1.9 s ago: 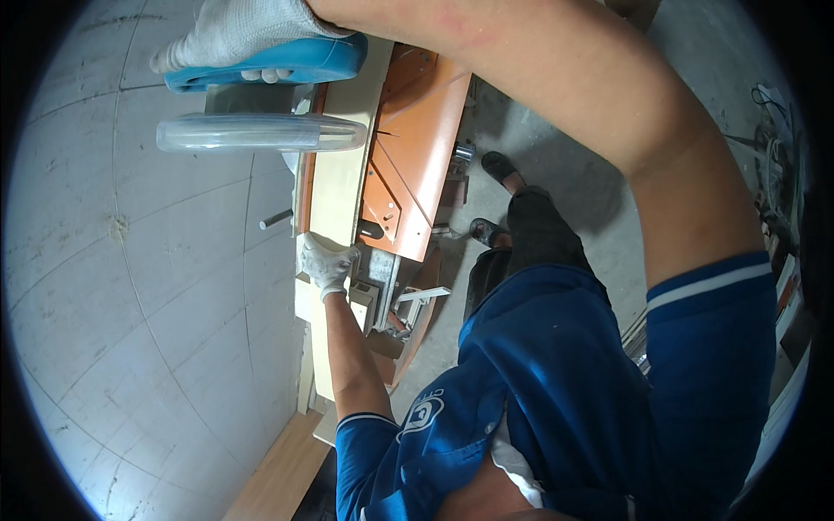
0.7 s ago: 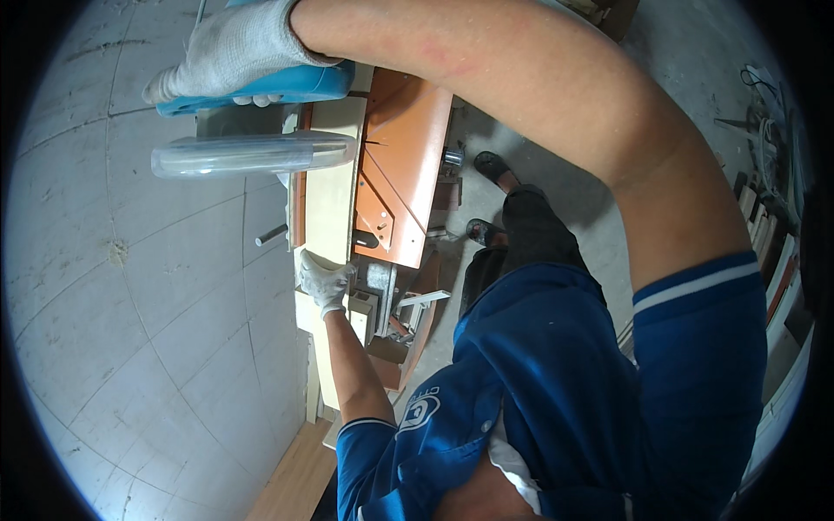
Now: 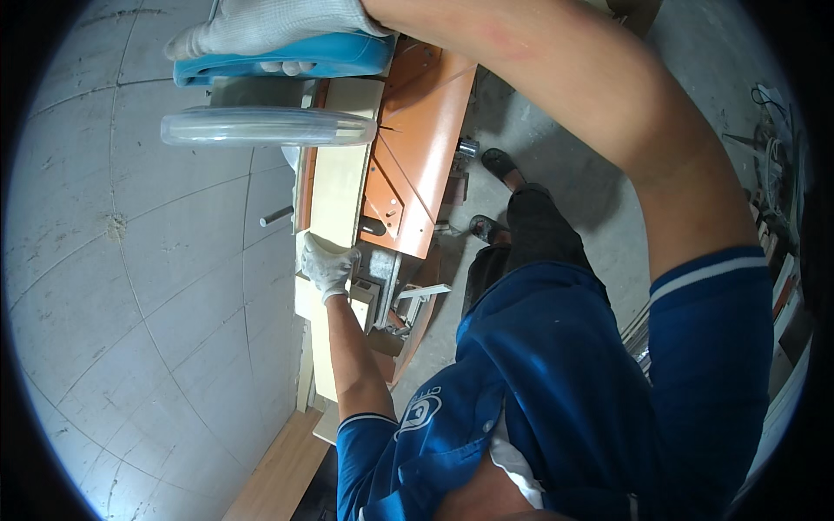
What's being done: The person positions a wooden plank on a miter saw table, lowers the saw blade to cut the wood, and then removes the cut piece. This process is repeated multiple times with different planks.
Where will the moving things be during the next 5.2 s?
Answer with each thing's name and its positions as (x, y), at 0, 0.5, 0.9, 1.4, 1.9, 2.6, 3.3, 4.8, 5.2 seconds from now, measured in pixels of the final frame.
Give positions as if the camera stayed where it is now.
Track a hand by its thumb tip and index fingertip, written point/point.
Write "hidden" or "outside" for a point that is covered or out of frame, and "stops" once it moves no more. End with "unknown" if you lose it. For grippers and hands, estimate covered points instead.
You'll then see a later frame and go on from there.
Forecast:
miter saw head with blue handle and clear guard: (274, 86) (323, 90) (262, 85) stops
left hand: (355, 248)/(317, 237) (358, 249)/(309, 231) (354, 261)/(313, 242) (362, 254)/(306, 233) (351, 256)/(318, 242) (354, 252)/(316, 235) (351, 254)/(312, 238) (358, 250)/(335, 215) (355, 269)/(328, 229)
right hand: (165, 71)/(219, 64) (342, 65)/(366, 78) (153, 78)/(216, 77) (146, 71)/(197, 65) (149, 71)/(194, 62) (156, 71)/(203, 65) (156, 77)/(200, 68) (160, 65)/(209, 63) (160, 67)/(205, 60)

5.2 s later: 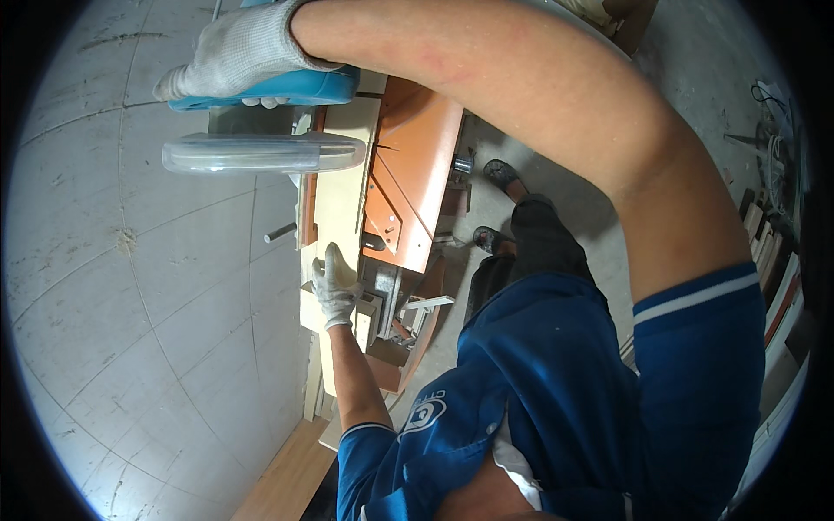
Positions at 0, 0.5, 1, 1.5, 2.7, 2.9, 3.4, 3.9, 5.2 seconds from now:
miter saw head with blue handle and clear guard: (263, 115) (256, 115) (256, 115) (259, 114) (256, 126) (267, 126) (294, 124) (235, 114) (252, 119)
long cream wooden plank: (336, 247) (339, 245) (339, 241) (341, 241) (335, 253) (336, 254) (338, 266) (345, 251) (340, 241)
left hand: (358, 282)/(331, 244) (355, 284)/(328, 248) (356, 275)/(327, 242) (357, 282)/(328, 244) (370, 212)/(343, 198) (372, 208)/(352, 195) (376, 207)/(356, 196) (367, 292)/(325, 270) (360, 271)/(325, 243)
right hand: (163, 100)/(206, 88) (151, 103)/(194, 91) (154, 101)/(195, 91) (153, 99)/(195, 90) (169, 87)/(227, 103) (193, 78)/(250, 93) (298, 75)/(338, 84) (132, 93)/(182, 98) (137, 112)/(190, 100)

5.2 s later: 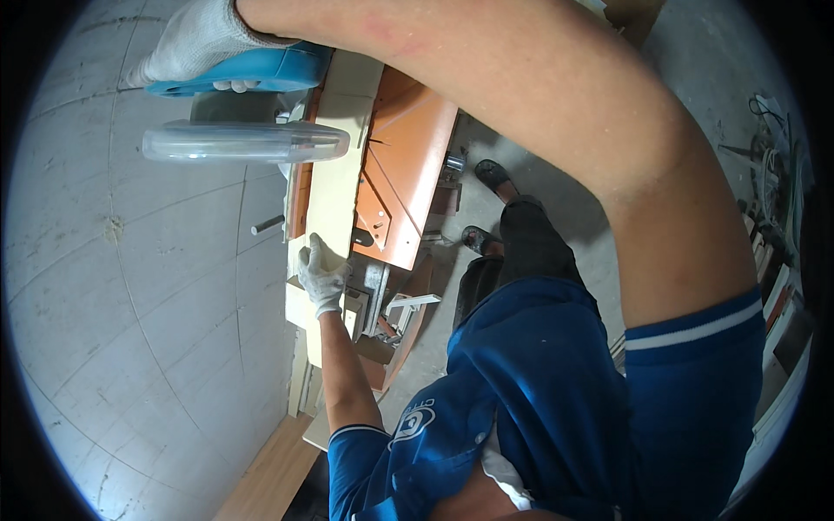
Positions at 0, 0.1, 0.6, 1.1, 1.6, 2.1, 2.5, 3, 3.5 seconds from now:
miter saw head with blue handle and clear guard: (244, 102) (243, 99) (242, 98) (294, 106) (245, 107) (236, 100) (239, 99) (248, 98) (253, 98)
left hand: (347, 263)/(313, 233) (347, 261)/(313, 231) (348, 257)/(313, 228) (348, 258)/(318, 228) (355, 278)/(310, 251) (348, 275)/(315, 246) (355, 253)/(313, 226) (349, 268)/(312, 236) (347, 270)/(314, 236)
right hand: (128, 91)/(183, 81) (128, 95)/(183, 84) (121, 98)/(186, 86) (296, 76)/(328, 77) (149, 64)/(195, 61) (131, 68)/(179, 69) (135, 74)/(189, 78) (142, 86)/(193, 73) (160, 88)/(209, 71)

